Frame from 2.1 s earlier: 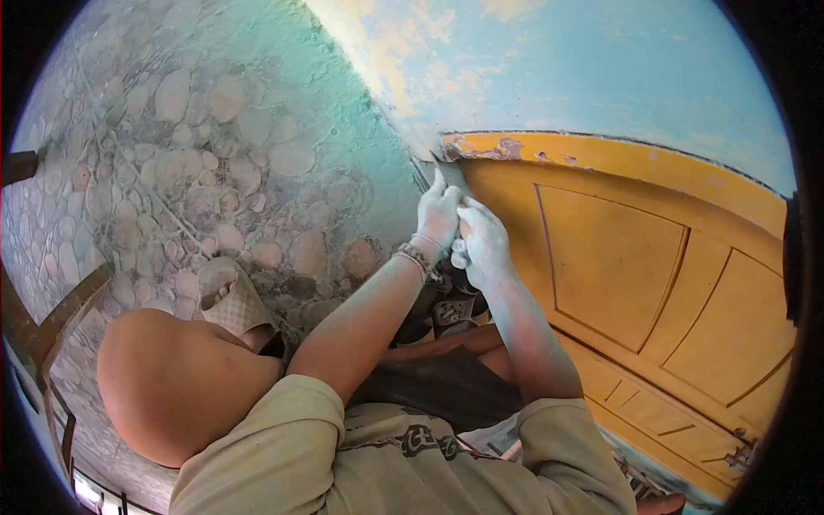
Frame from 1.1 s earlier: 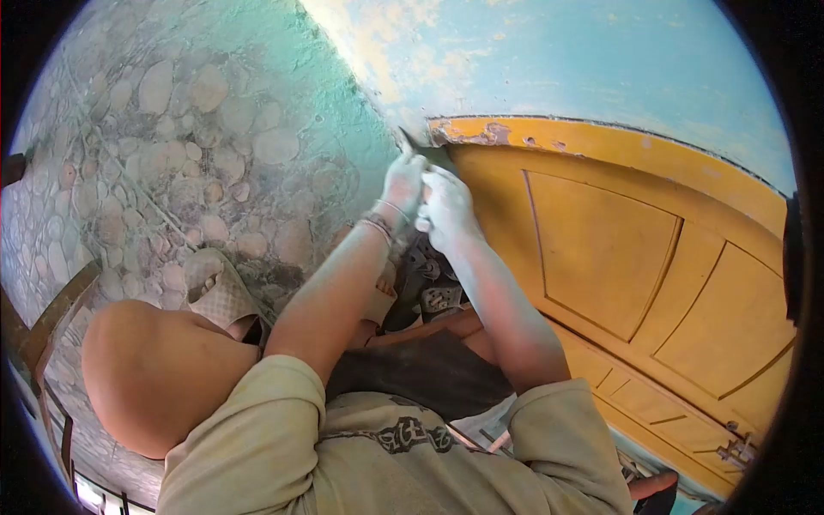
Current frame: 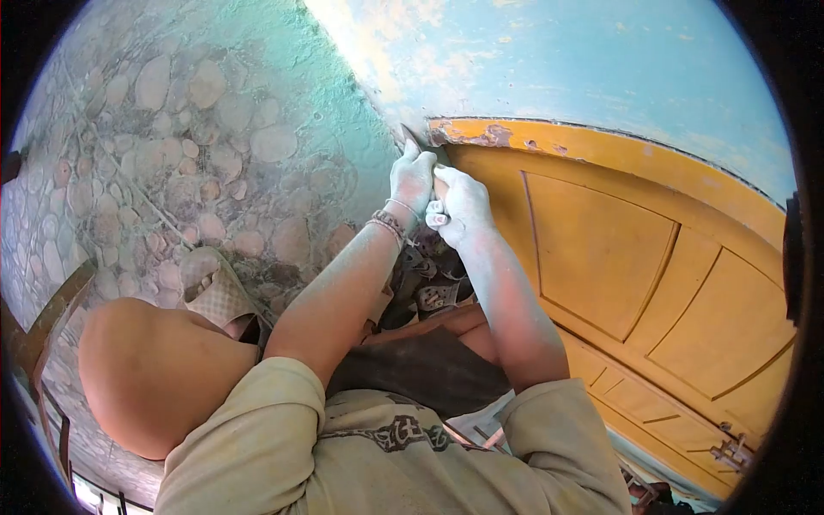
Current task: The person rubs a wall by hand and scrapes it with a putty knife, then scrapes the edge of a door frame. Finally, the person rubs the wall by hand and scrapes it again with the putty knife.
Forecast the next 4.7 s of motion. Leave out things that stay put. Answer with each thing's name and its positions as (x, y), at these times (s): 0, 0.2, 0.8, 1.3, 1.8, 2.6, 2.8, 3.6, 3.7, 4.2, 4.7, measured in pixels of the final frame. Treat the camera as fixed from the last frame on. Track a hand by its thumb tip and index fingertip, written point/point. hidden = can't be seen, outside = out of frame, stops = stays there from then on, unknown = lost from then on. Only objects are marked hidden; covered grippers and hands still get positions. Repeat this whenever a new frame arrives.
putty knife with wooden handle: (435, 171) (427, 170) (442, 172) (434, 167) (455, 177) (452, 181) (444, 175) (414, 162) (419, 162) (414, 159) (430, 154)
left hand: (426, 155)/(426, 149) (426, 165)/(423, 158) (437, 158)/(435, 146) (430, 156)/(437, 160) (444, 153)/(442, 145) (442, 156)/(433, 136) (434, 154)/(437, 144) (417, 146)/(424, 145) (419, 143)/(425, 142) (414, 145)/(415, 146) (425, 134)/(429, 136)
right hand: (435, 165)/(432, 172) (430, 168)/(428, 173) (447, 167)/(433, 158) (436, 170)/(427, 165) (459, 167)/(440, 157) (456, 180)/(438, 166) (447, 175)/(432, 163) (417, 164)/(409, 165) (422, 163)/(414, 164) (415, 157)/(413, 168) (429, 149)/(419, 149)

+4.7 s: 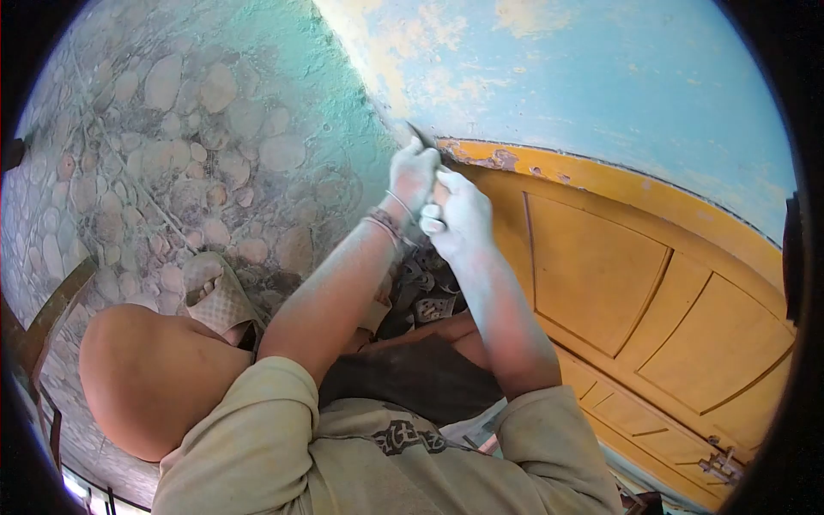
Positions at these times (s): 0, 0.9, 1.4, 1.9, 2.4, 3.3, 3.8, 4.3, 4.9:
putty knife with wooden handle: (438, 174) (423, 166) (421, 164) (406, 150) (416, 136) (408, 131) (394, 127) (398, 140) (400, 134)
left hand: (433, 154)/(437, 156) (424, 149)/(428, 144) (422, 148)/(425, 140) (412, 134)/(415, 134) (413, 117)/(413, 103) (405, 113)/(405, 106) (396, 111)/(400, 106) (395, 121)/(380, 97) (397, 117)/(399, 109)
right hand: (438, 171)/(428, 170) (428, 163)/(421, 168) (423, 160)/(420, 168) (411, 143)/(406, 149) (417, 128)/(412, 133) (411, 123)/(400, 123) (394, 119)/(387, 124) (400, 135)/(391, 140) (402, 127)/(396, 133)

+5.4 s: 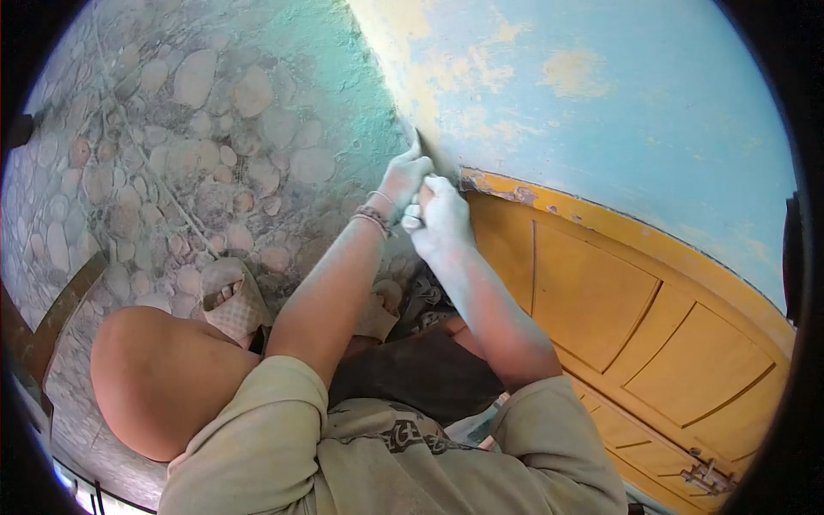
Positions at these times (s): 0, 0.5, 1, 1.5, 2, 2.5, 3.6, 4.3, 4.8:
putty knife with wooden handle: (426, 179) (437, 183) (429, 177) (432, 177) (424, 175) (421, 172) (444, 212) stops
left hand: (428, 159)/(432, 154) (439, 162)/(441, 157) (431, 161)/(433, 147) (430, 160)/(423, 137) (428, 155)/(431, 145) (423, 149)/(426, 148) (445, 201)/(443, 182) stops
right hand: (430, 173)/(425, 180) (445, 180)/(441, 186) (436, 176)/(429, 183) (432, 172)/(426, 176) (429, 169)/(423, 175) (425, 165)/(423, 167) (449, 208)/(446, 211) stops

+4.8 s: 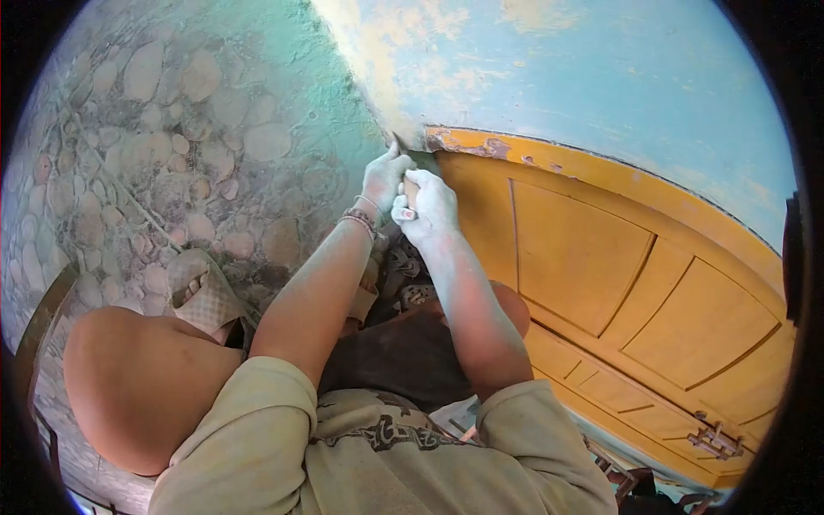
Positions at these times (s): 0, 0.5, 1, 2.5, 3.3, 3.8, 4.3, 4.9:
putty knife with wooden handle: (408, 176) (413, 182) (422, 176) (413, 177) (400, 152) (410, 171) (403, 174) (408, 177)
left hand: (408, 160)/(410, 144) (418, 163)/(415, 144) (425, 168)/(416, 149) (406, 165)/(401, 154) (394, 147)/(401, 157) (411, 145)/(399, 127) (407, 151)/(408, 141) (407, 155)/(410, 151)
right hand: (409, 170)/(407, 175) (415, 176)/(414, 180) (430, 173)/(423, 176) (416, 168)/(408, 172) (401, 157)/(400, 155) (406, 169)/(398, 165) (401, 172)/(398, 161) (404, 170)/(406, 175)

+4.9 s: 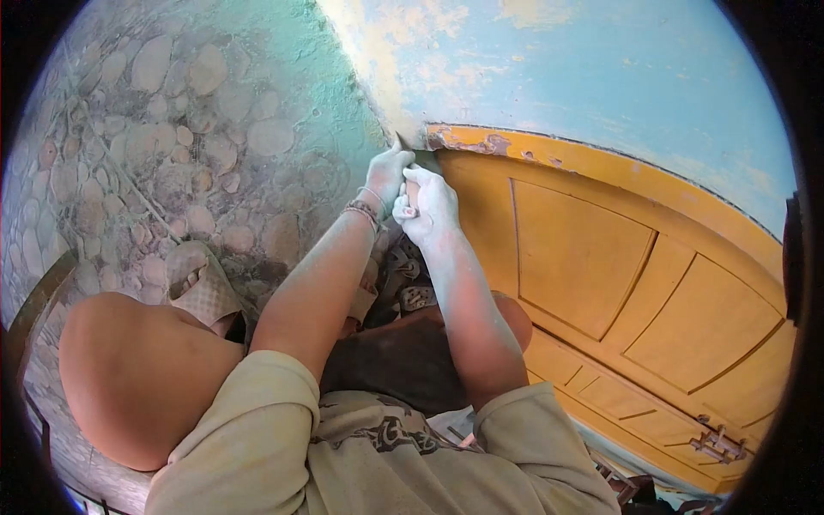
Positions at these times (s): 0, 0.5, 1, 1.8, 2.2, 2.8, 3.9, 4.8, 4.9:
putty knife with wooden handle: (409, 174) (407, 163) (411, 163) (443, 170) (447, 164) (431, 158) (389, 148) stops
left hand: (408, 153)/(411, 149) (406, 141)/(410, 133) (414, 145)/(410, 127) (441, 148)/(439, 131) (444, 143)/(445, 131) (429, 140)/(427, 120) (396, 130)/(395, 117) stops
right hand: (405, 165)/(407, 170) (405, 155)/(407, 160) (413, 159)/(407, 155) (453, 165)/(436, 152) (458, 163)/(446, 150) (438, 157)/(425, 143) (390, 143)/(388, 137) (381, 144)/(377, 131) (385, 144)/(379, 132)

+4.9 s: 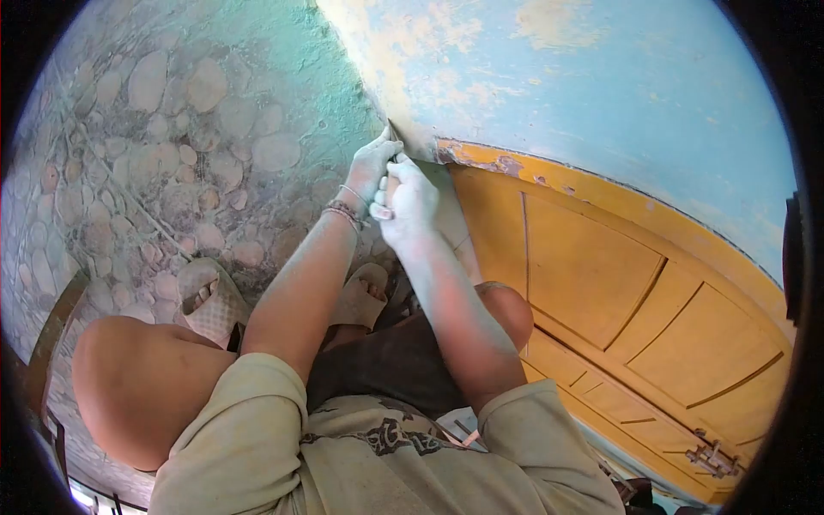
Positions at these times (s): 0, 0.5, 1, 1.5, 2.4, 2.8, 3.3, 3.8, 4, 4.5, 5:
putty knife with wooden handle: (394, 161) (401, 163) (402, 163) (400, 151) (406, 148) (408, 141) (398, 137) (402, 143) (401, 141) (399, 138) (407, 137)
left hand: (399, 142)/(402, 126) (406, 143)/(402, 124) (401, 139)/(395, 125) (400, 125)/(394, 113) (407, 122)/(410, 118) (407, 112)/(404, 99) (400, 111)/(394, 96) (401, 120)/(384, 98) (397, 122)/(390, 104) (400, 117)/(399, 100) (401, 107)/(386, 87)
right hand: (393, 165)/(386, 151) (402, 164)/(394, 149) (401, 157)/(396, 153) (400, 143)/(395, 145) (412, 143)/(402, 139) (409, 133)/(405, 136) (402, 134)/(396, 131) (406, 143)/(399, 137) (406, 142)/(401, 142) (405, 138)/(399, 134) (410, 134)/(397, 120)

